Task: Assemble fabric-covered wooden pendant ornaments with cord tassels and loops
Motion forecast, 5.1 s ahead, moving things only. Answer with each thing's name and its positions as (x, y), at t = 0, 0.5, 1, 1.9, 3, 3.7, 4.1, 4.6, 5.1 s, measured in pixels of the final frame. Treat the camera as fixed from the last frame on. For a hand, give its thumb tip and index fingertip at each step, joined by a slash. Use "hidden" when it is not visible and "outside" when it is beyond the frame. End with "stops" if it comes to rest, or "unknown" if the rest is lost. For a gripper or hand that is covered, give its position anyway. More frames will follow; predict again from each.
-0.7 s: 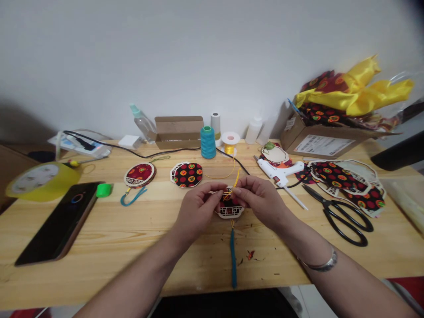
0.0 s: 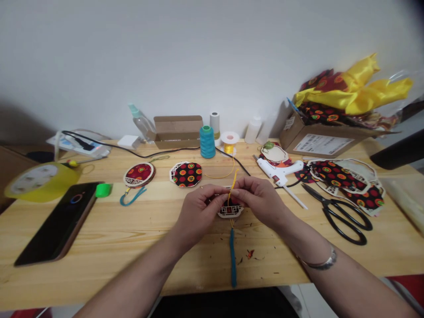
yellow cord: (232, 188) (231, 189) (230, 201) (233, 190) (232, 183) (232, 184) (233, 185) (228, 183) (225, 182)
left hand: (227, 195)/(232, 192) (227, 199)/(233, 197) (231, 212)/(235, 213) (237, 195)/(235, 203) (231, 196)/(234, 197) (233, 194)/(237, 196) (235, 196)/(237, 197) (231, 191)/(232, 191) (228, 188)/(230, 191)
right hand: (231, 192)/(234, 197) (229, 194)/(233, 199) (229, 207)/(234, 211) (233, 192)/(234, 196) (229, 191)/(235, 195) (230, 189)/(236, 195) (232, 191)/(237, 197) (230, 191)/(229, 191) (229, 191)/(233, 195)

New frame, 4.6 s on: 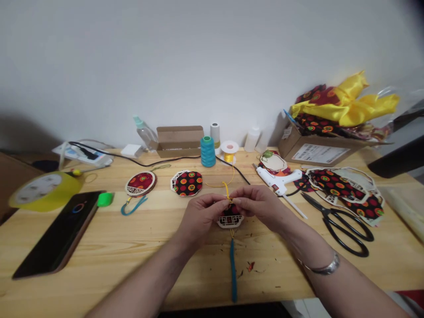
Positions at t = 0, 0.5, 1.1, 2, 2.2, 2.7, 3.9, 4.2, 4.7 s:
left hand: (231, 201)/(232, 201) (228, 199)/(230, 201) (228, 198)/(231, 203) (233, 203)/(234, 212) (233, 204)/(234, 212) (231, 200)/(230, 206) (231, 201)/(232, 208) stops
right hand: (231, 201)/(229, 201) (229, 201)/(233, 206) (231, 209)/(228, 207) (228, 197)/(231, 202) (229, 195)/(233, 201) (228, 204)/(229, 194) (233, 199)/(234, 207) stops

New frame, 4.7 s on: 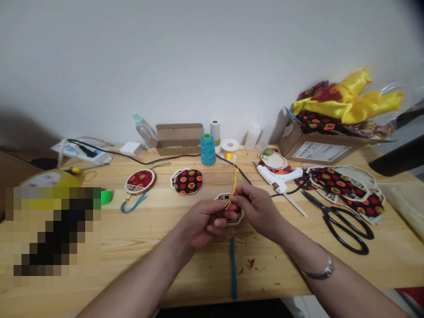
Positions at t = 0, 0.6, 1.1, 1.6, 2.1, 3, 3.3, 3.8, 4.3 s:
yellow cord: (233, 191) (233, 192) (233, 191) (233, 191) (227, 191) stops
left hand: (231, 203)/(233, 209) (232, 206)/(234, 209) (232, 204)/(232, 209) (235, 202)/(233, 208) (232, 199)/(233, 202) (228, 196)/(230, 199) stops
right hand: (234, 197)/(234, 205) (232, 197)/(234, 206) (233, 198)/(235, 206) (233, 197)/(237, 206) (231, 199)/(227, 205) (231, 206)/(228, 204) (231, 209)/(225, 204) (234, 200)/(227, 205) (225, 200)/(224, 205)

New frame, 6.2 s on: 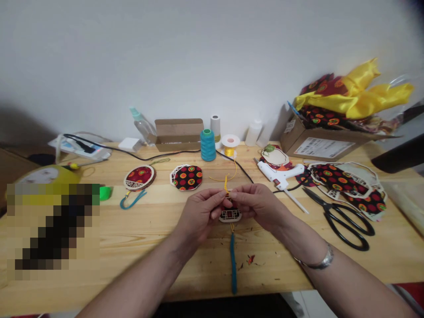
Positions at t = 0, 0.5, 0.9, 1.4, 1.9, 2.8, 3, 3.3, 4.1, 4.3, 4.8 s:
left hand: (229, 192)/(229, 198) (230, 196)/(233, 200) (233, 196)/(233, 205) (232, 197)/(234, 204) (232, 197)/(234, 203) (231, 196)/(233, 203) (232, 195)/(234, 200) (229, 192)/(232, 195) (232, 196)/(230, 201) (232, 197)/(230, 203) (234, 201)/(232, 207)
right hand: (229, 193)/(231, 201) (228, 194)/(224, 196) (228, 196)/(225, 196) (235, 194)/(231, 200) (235, 193)/(231, 198) (235, 195)/(231, 201) (236, 193)/(233, 200) (237, 192)/(235, 199) (233, 194)/(232, 202) stops

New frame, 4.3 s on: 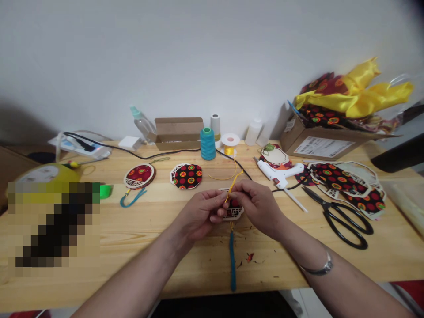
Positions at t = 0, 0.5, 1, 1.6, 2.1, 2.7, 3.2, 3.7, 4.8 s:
yellow cord: (232, 187) (232, 188) (228, 188) (228, 188) (227, 188) (227, 186) (226, 185) (230, 188) (231, 198)
left hand: (232, 196)/(229, 201) (233, 199)/(231, 205) (230, 194)/(230, 195) (230, 194)/(231, 196) (229, 194)/(229, 195) (228, 191)/(230, 191) (228, 193)/(231, 192) (232, 195)/(233, 194) (233, 199)/(229, 203)
right hand: (233, 192)/(231, 201) (233, 192)/(232, 201) (231, 195)/(225, 191) (230, 194)/(229, 194) (233, 194)/(229, 197) (233, 197)/(227, 195) (232, 202)/(227, 193) (244, 183)/(233, 177) (237, 194)/(230, 197)

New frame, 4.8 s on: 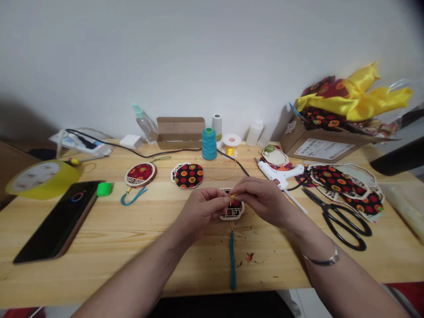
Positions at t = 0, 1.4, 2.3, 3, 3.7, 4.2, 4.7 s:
yellow cord: (232, 198) (226, 188) (238, 223) (233, 221) (230, 217) stops
left hand: (234, 198)/(230, 203) (229, 192)/(231, 191) (241, 214)/(241, 220) (236, 198)/(238, 204) (234, 196)/(234, 203) (233, 193)/(233, 195) (232, 194)/(235, 198)
right hand: (238, 194)/(231, 197) (230, 192)/(230, 199) (236, 209)/(236, 209) (234, 191)/(237, 197) (233, 187)/(233, 193) (343, 221)/(332, 208) (352, 232)/(339, 214)

